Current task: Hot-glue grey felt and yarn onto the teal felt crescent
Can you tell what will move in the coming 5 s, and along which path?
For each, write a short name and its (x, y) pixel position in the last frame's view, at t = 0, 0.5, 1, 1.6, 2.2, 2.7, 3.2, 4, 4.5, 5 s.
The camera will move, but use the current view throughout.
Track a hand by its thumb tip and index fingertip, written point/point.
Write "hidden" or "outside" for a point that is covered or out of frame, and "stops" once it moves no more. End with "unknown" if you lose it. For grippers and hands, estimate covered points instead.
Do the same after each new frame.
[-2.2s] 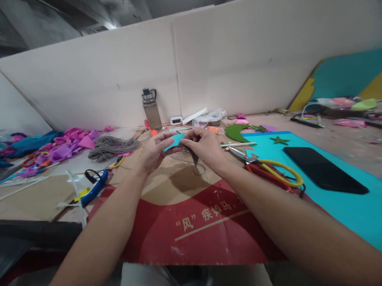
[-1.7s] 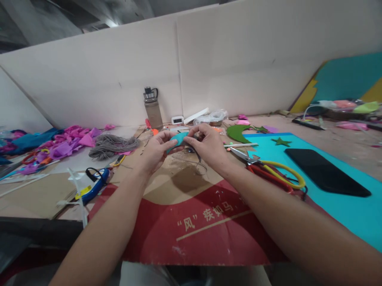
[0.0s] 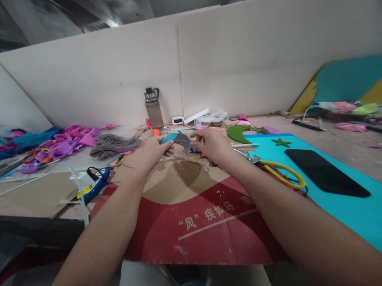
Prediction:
teal and grey felt crescent: (180, 139) (163, 128) (188, 138) (188, 139) (182, 132) (162, 122) (146, 115) (191, 132) (188, 133) (178, 129)
blue hot glue gun: (195, 149) (195, 149) (195, 149) (195, 149) (195, 149) (195, 149) (195, 149) (195, 149) (195, 149) (204, 148)
grey yarn strand: (185, 162) (173, 159) (188, 167) (189, 168) (183, 165) (169, 158) (150, 205) stops
left hand: (175, 141)/(173, 146) (158, 133)/(157, 136) (181, 141)/(178, 146) (183, 141)/(179, 146) (173, 136)/(171, 140) (153, 130)/(154, 132) (140, 127)/(142, 130) (184, 142)/(183, 145) (181, 141)/(179, 146) (174, 139)/(174, 142)
right hand: (191, 143)/(189, 140) (178, 179)/(177, 189) (196, 131)/(196, 139) (194, 135)/(194, 145) (203, 130)/(195, 135) (174, 174)/(168, 179) (170, 204)/(170, 207) (197, 134)/(199, 137) (208, 125)/(202, 134) (208, 157)/(209, 157)

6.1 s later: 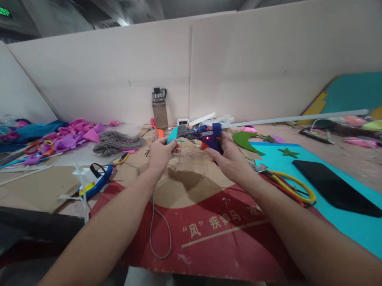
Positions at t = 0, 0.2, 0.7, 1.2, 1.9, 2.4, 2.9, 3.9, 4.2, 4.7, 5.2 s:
right hand: (207, 147)/(205, 134) (207, 147)/(204, 132) (206, 148)/(205, 133) (207, 147)/(206, 134) (208, 147)/(206, 135) (209, 146)/(206, 133) (211, 146)/(208, 132) (212, 144)/(212, 129) (212, 144)/(211, 129) (212, 144)/(210, 130) (209, 147)/(207, 133)

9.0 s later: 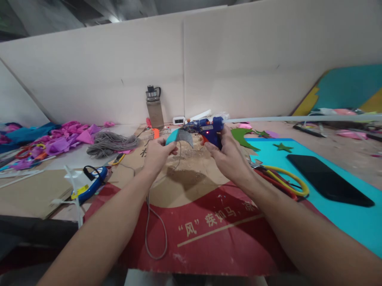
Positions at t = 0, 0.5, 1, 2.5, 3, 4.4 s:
teal and grey felt crescent: (179, 135) (179, 135) (176, 134) (178, 137) (173, 128) (190, 141)
blue hot glue gun: (210, 130) (209, 131) (214, 130) (209, 133) (205, 145) hidden
grey yarn strand: (149, 209) (149, 209) (149, 210) (149, 209) (150, 207) (166, 206)
left hand: (176, 143)/(176, 147) (176, 143)/(176, 146) (173, 143)/(172, 146) (175, 145)/(174, 148) (171, 135)/(168, 139) (185, 148)/(183, 151)
right hand: (208, 142)/(208, 129) (207, 143)/(207, 131) (209, 139)/(212, 133) (205, 140)/(210, 137) (203, 148)/(205, 148) (198, 138)/(197, 141)

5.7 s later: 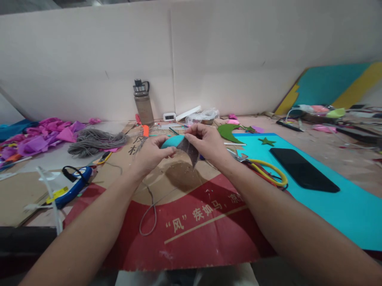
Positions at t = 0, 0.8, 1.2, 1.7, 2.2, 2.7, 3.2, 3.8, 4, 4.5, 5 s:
teal and grey felt crescent: (184, 145) (183, 146) (184, 148) (184, 149) (182, 154) stops
right hand: (187, 135)/(187, 137) (185, 137)/(187, 144) (183, 138)/(186, 146) (186, 134)/(181, 141) (182, 144)/(179, 147) (182, 143)/(187, 149) (181, 145)/(184, 151) (184, 146)/(183, 148) (183, 145)/(186, 150) (183, 144)/(186, 149) (182, 147)/(185, 151)

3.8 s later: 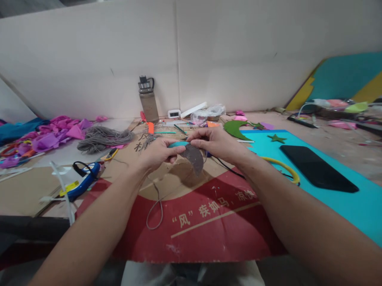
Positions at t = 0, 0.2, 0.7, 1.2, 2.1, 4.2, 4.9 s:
teal and grey felt crescent: (190, 152) (189, 152) (189, 151) (189, 150) (189, 153) (176, 133) (170, 134)
blue hot glue gun: (208, 154) (208, 154) hidden hidden hidden (200, 140) (208, 116)
left hand: (188, 148)/(183, 152) (188, 148)/(182, 152) (187, 148)/(185, 148) (187, 148)/(183, 150) (185, 155)/(186, 152) (171, 133)/(169, 134) (165, 134)/(165, 136)
right hand: (190, 142)/(188, 144) (189, 141)/(191, 146) (189, 139)/(192, 145) (188, 143)/(191, 147) (189, 145)/(189, 149) (202, 146)/(203, 146) (202, 128)/(204, 125)

